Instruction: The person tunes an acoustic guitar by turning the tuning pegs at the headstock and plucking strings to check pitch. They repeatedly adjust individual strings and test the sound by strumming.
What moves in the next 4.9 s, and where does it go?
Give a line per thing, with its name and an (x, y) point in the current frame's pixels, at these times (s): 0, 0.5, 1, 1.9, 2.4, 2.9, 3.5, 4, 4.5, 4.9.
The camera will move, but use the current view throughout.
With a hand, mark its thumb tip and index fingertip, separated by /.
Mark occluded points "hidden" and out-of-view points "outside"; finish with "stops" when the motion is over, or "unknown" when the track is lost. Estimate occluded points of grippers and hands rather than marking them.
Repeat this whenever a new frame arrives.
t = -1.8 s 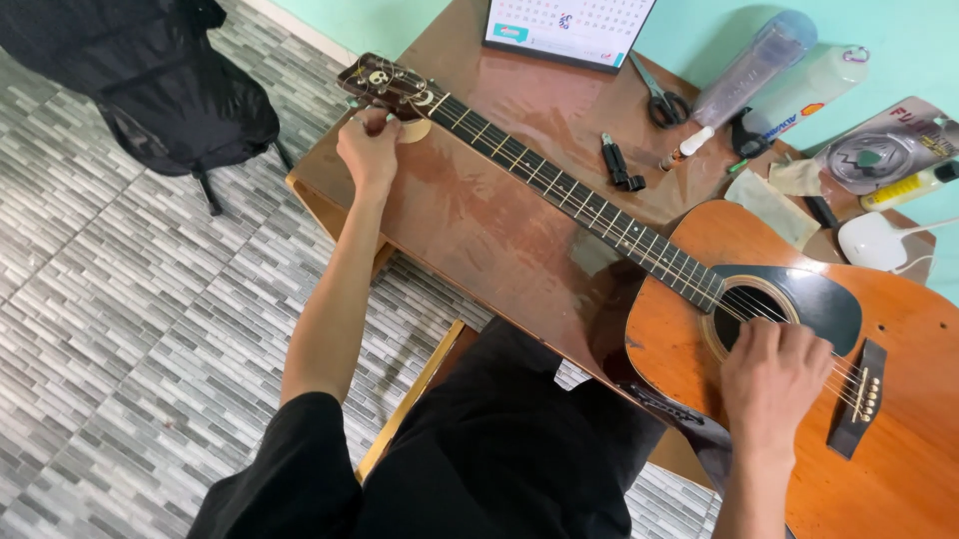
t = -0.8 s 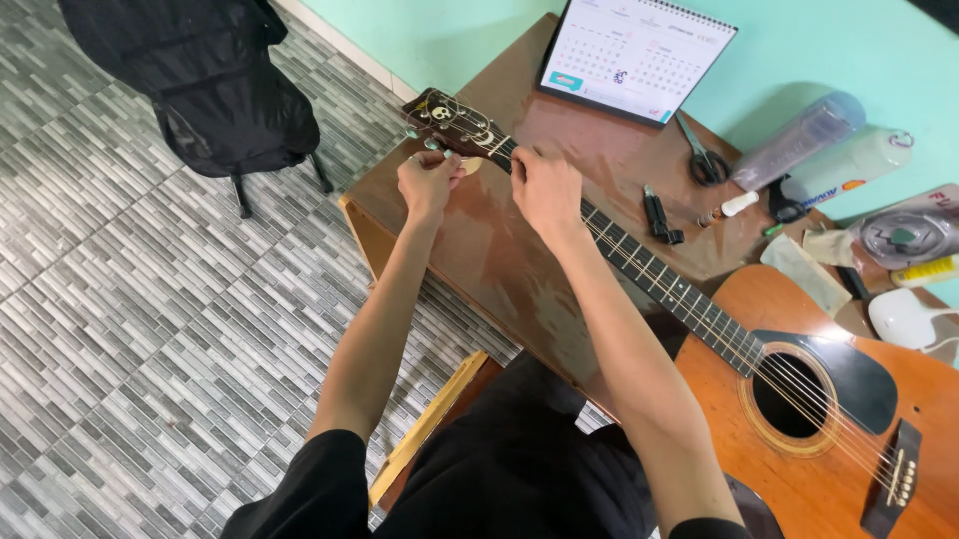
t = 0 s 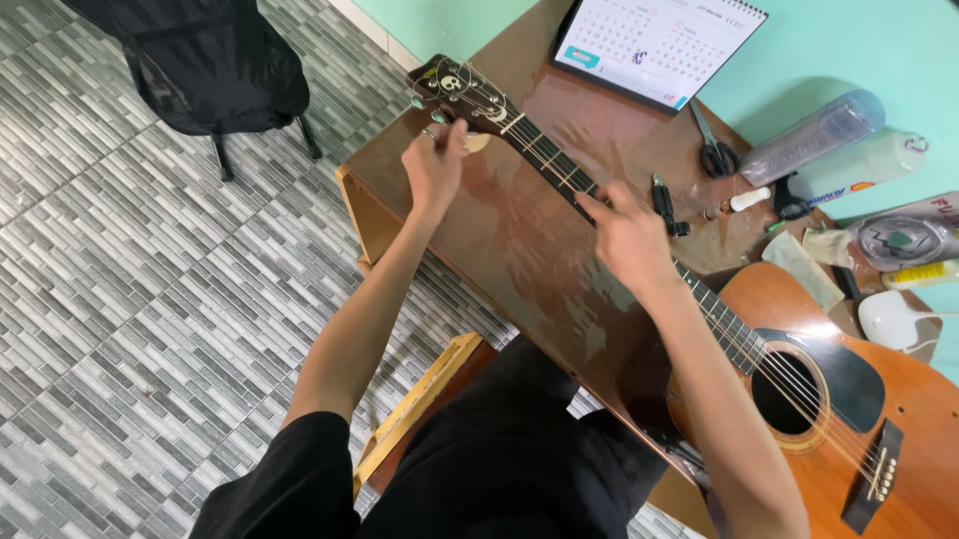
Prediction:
right hand: (601, 212)/(577, 202) (628, 238)/(611, 229) (582, 196)/(571, 183) (529, 154)/(515, 140) (582, 196)/(564, 184) (651, 253)/(624, 234) (684, 278)/(651, 255) (677, 272)/(649, 252) stops

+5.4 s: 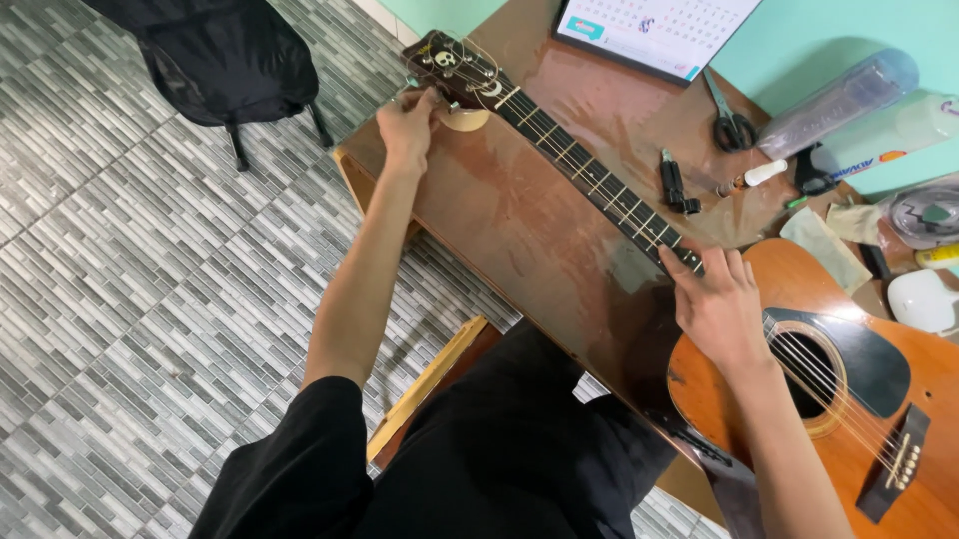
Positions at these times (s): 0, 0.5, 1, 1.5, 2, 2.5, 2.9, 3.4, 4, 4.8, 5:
left hand: (432, 94)/(439, 95) (440, 98)/(430, 94) (432, 93)/(429, 94) (484, 129)/(425, 93) (490, 117)/(444, 99) (451, 126)/(442, 113) (442, 98)/(433, 128) (429, 102)/(439, 94) (447, 95)/(444, 101) (415, 70)/(425, 82) (438, 54)/(431, 52)
right hand: (696, 278)/(663, 249) (670, 281)/(667, 256) (664, 262)/(667, 257) (649, 272)/(674, 236) (653, 274)/(683, 240) (651, 278)/(682, 246) (656, 273)/(680, 246) (657, 274)/(680, 243) (686, 304)/(713, 265) (696, 290)/(711, 268) (688, 285)/(704, 269)

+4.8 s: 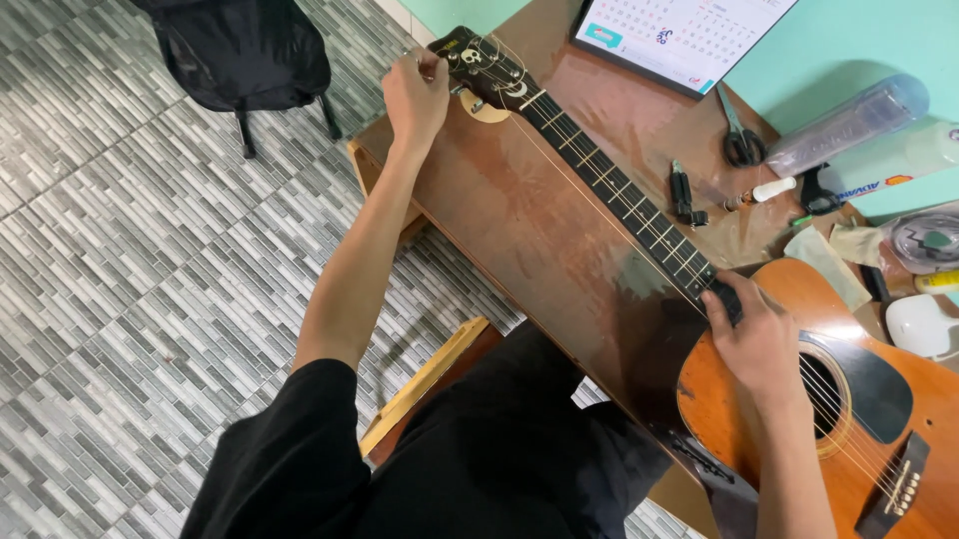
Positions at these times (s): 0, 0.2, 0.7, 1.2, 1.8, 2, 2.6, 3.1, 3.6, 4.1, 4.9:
orange acoustic guitar: (791, 367) (791, 367) (778, 361) (767, 348) (757, 347) stops
loose bronze guitar string: (602, 207) (602, 207) (586, 194) (537, 144) (523, 142) stops
left hand: (436, 64)/(445, 77) (458, 51)/(452, 48) (465, 32)/(469, 44) (428, 63)/(437, 103) (458, 90)/(448, 87) (451, 91)/(454, 91) (449, 78)/(453, 87) (456, 90)/(456, 88) (452, 78)/(454, 86) stops
right hand: (705, 297)/(721, 275) (698, 291)/(713, 276) (544, 92)/(539, 81) (485, 38)/(476, 49) (484, 35)/(481, 21) (480, 40)/(466, 40) (469, 45)/(456, 44) (477, 42)/(466, 36) stops

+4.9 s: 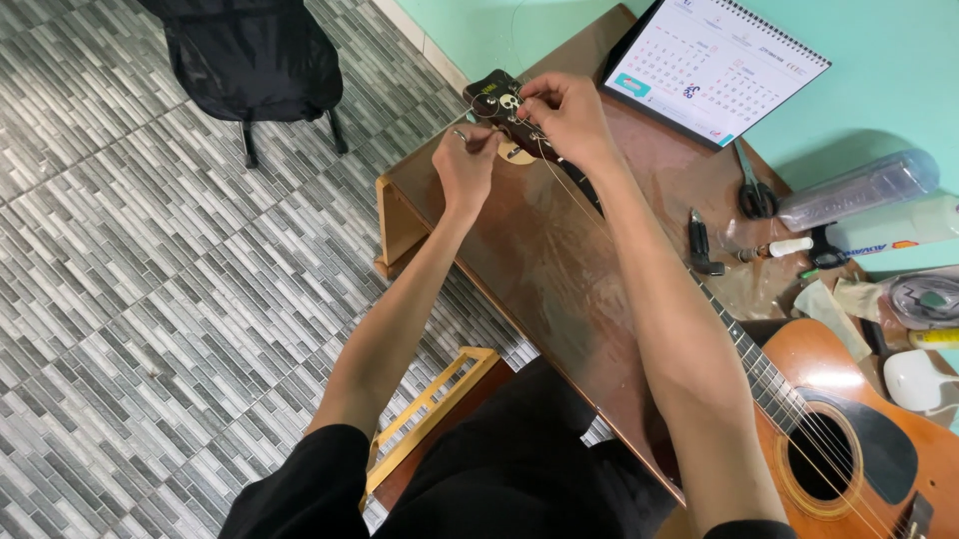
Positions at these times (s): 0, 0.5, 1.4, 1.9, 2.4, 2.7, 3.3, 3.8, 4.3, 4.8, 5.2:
left hand: (498, 132)/(498, 141) (497, 139)/(493, 140) (503, 136)/(503, 141) (497, 137)/(498, 142) (499, 136)/(493, 135) (492, 143)/(496, 143) (494, 139)/(500, 136) (529, 103)/(538, 106) (520, 107)/(519, 115) (519, 102)/(514, 102) (516, 94)/(515, 105)
right hand: (527, 101)/(517, 99) (529, 102)/(515, 98) (523, 101)/(512, 94) (524, 94)/(524, 80) (517, 93)/(514, 90) (527, 98)/(534, 81) (536, 108)/(533, 98) (544, 104)/(535, 105) (541, 97)/(527, 108) (545, 102)/(531, 105) (534, 109)/(518, 113)

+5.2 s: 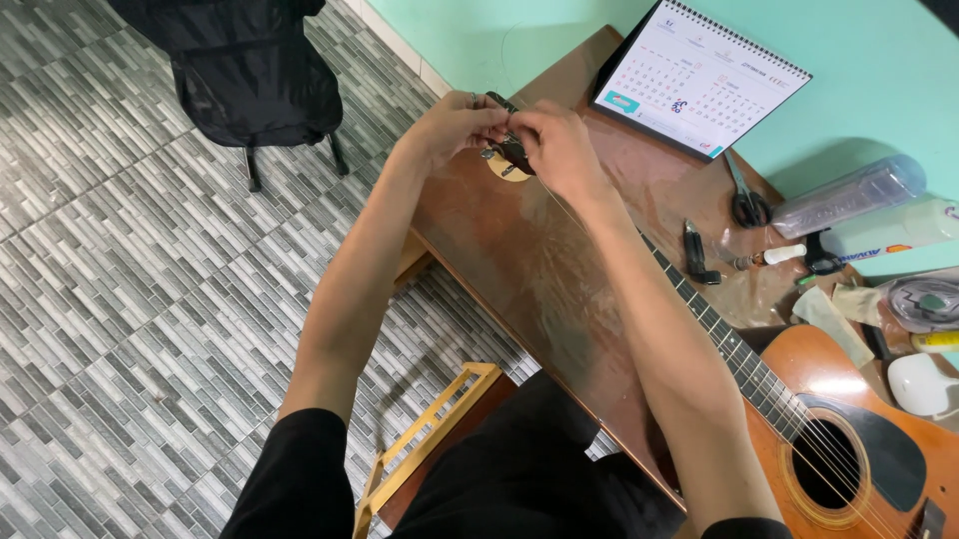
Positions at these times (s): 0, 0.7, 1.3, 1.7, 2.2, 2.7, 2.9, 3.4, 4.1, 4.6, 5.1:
orange acoustic guitar: (802, 433) (803, 433) (806, 433) (813, 434) (811, 428) (823, 441) stops
loose bronze guitar string: (575, 220) (579, 220) (578, 230) (581, 230) (626, 283) stops
left hand: (507, 115)/(506, 125) (504, 113)/(507, 118) (500, 90)/(500, 86) (512, 155)/(499, 151) (502, 156)/(493, 148) (468, 143)/(471, 145) (477, 140)/(471, 137) (475, 136)/(475, 140) (481, 133)/(481, 133) (477, 136)/(476, 142) (481, 146)/(477, 147)
right hand: (524, 129)/(509, 133) (526, 130)/(519, 115) (525, 123)/(513, 123) (496, 126)/(490, 125) (646, 225)/(653, 216) (798, 458)/(832, 426) (796, 469)/(845, 443) (795, 474)/(840, 462) stops

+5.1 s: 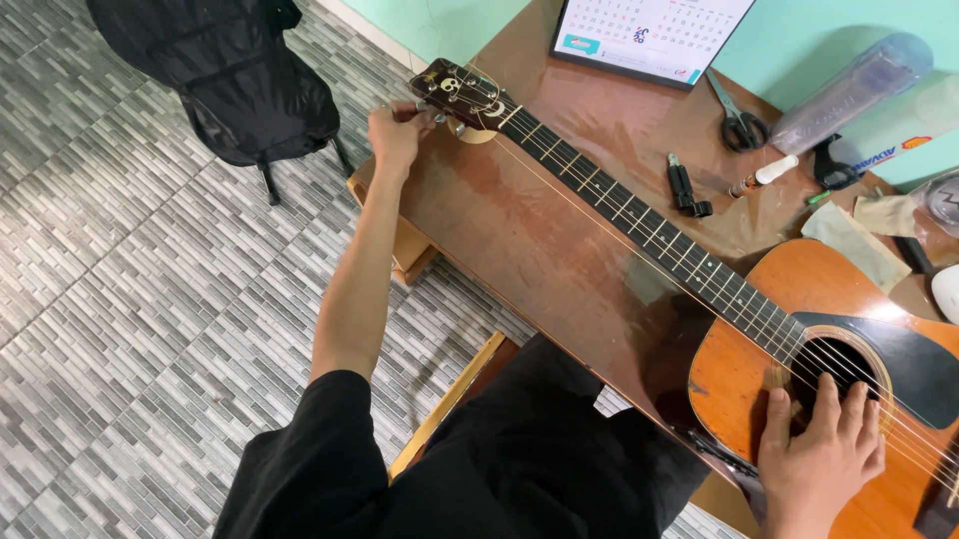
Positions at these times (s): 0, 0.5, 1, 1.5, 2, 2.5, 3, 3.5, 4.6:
left hand: (428, 111)/(425, 112) (432, 106)/(407, 92) (433, 105)/(407, 97) (425, 108)/(423, 108) (424, 108)/(423, 110) (428, 106)/(425, 118) (424, 110)/(425, 112) (422, 100)/(428, 113) (425, 107)/(419, 106)

